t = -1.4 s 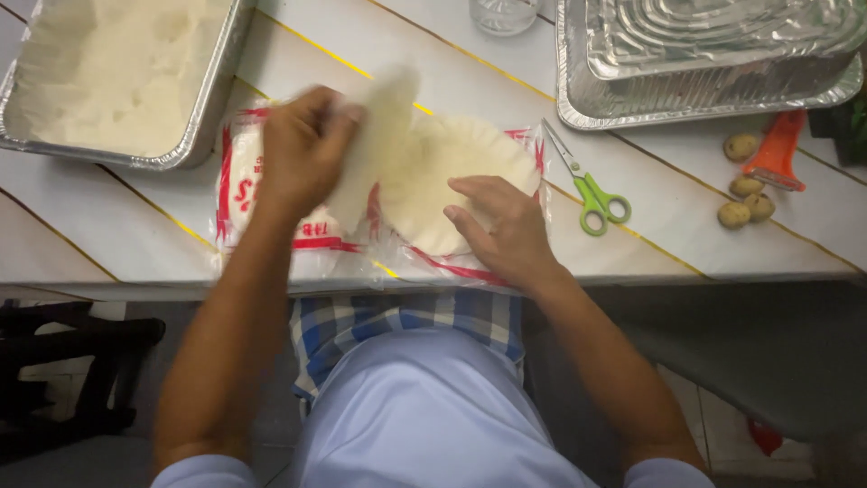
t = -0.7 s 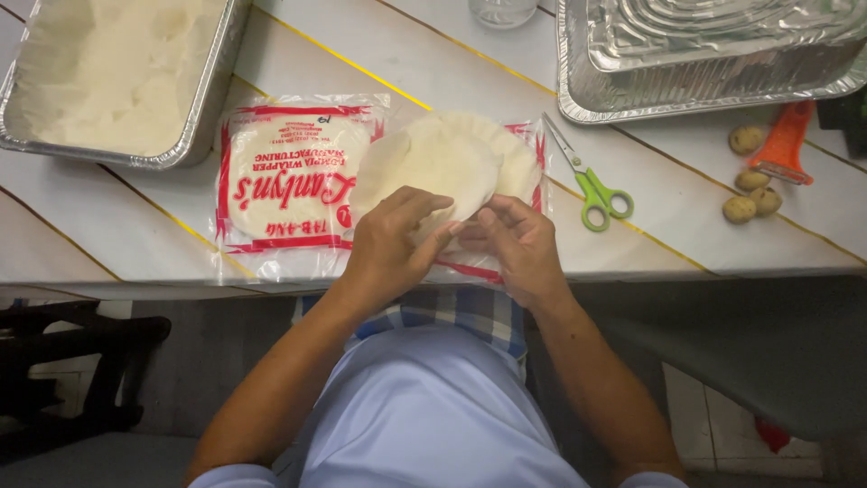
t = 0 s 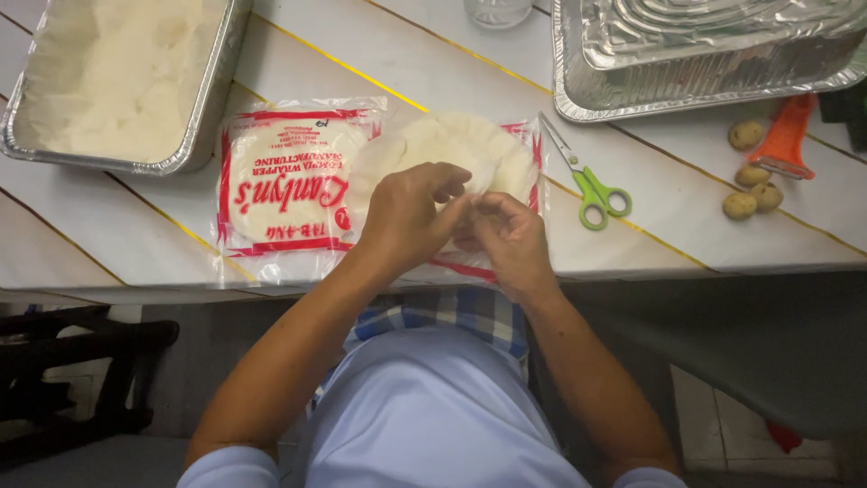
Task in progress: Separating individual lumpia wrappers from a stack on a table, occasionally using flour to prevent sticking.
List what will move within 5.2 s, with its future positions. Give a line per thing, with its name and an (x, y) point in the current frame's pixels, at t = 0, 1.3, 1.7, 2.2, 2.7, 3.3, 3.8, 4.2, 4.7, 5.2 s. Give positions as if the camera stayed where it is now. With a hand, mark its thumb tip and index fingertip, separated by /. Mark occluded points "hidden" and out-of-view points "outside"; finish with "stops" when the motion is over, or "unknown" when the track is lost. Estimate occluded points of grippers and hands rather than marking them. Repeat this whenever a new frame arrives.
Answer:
thin round lumpia wrapper: (423, 183) (432, 196) (420, 186) (431, 190) (426, 192) (414, 201) (416, 207) (415, 213) (413, 214) (409, 229)
left hand: (467, 199)/(466, 178) (438, 185)/(445, 163) (459, 217)/(461, 179) (441, 216)/(456, 193) (410, 221)/(404, 198) (379, 248)/(371, 247) (395, 256)/(378, 239) (397, 261)/(380, 240) (390, 247)/(380, 232) (388, 256)/(379, 234)
right hand: (465, 211)/(462, 204) (463, 211)/(474, 223) (459, 216)/(468, 227) (478, 211)/(510, 193) (440, 231)/(442, 228) (420, 256)/(423, 254) (416, 256)/(421, 255) (399, 255)/(402, 246) (399, 253)/(408, 254) (399, 243)/(408, 246)

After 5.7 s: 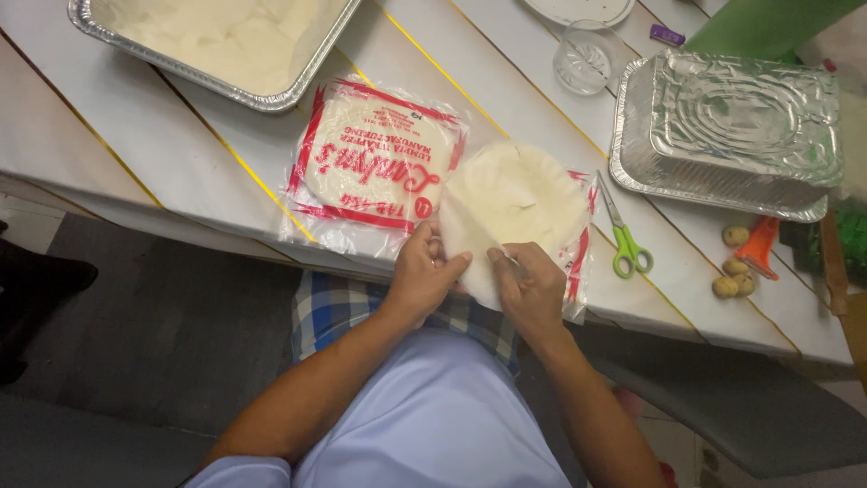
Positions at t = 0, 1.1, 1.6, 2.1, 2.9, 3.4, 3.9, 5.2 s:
thin round lumpia wrapper: (493, 237) (489, 251) (502, 263) (501, 269) (502, 270) (507, 272) stops
left hand: (471, 253)/(456, 232) (480, 256)/(465, 229) (479, 250)/(471, 226) (478, 253)/(469, 227) (480, 242)/(479, 248) (476, 242)/(476, 254) (483, 244)/(477, 249) (480, 227)/(482, 240)
right hand: (493, 247)/(496, 252) (502, 245)/(506, 255) (497, 261)/(509, 246) (512, 245)/(515, 254) (498, 255)/(503, 253) (522, 245)/(524, 250) (521, 244)/(524, 251) (528, 233)/(534, 239)

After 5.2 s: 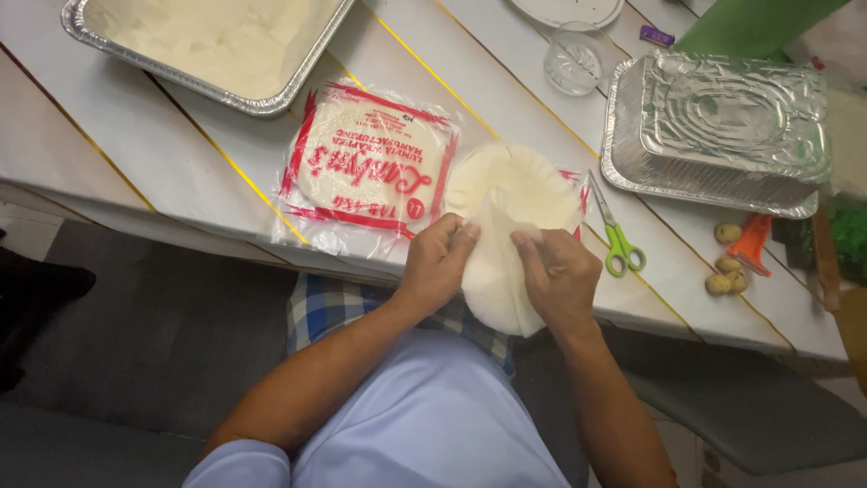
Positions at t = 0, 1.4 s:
left hand: (471, 227)/(474, 240) (494, 221)/(498, 231)
right hand: (517, 232)/(524, 238) (507, 254)/(525, 232)

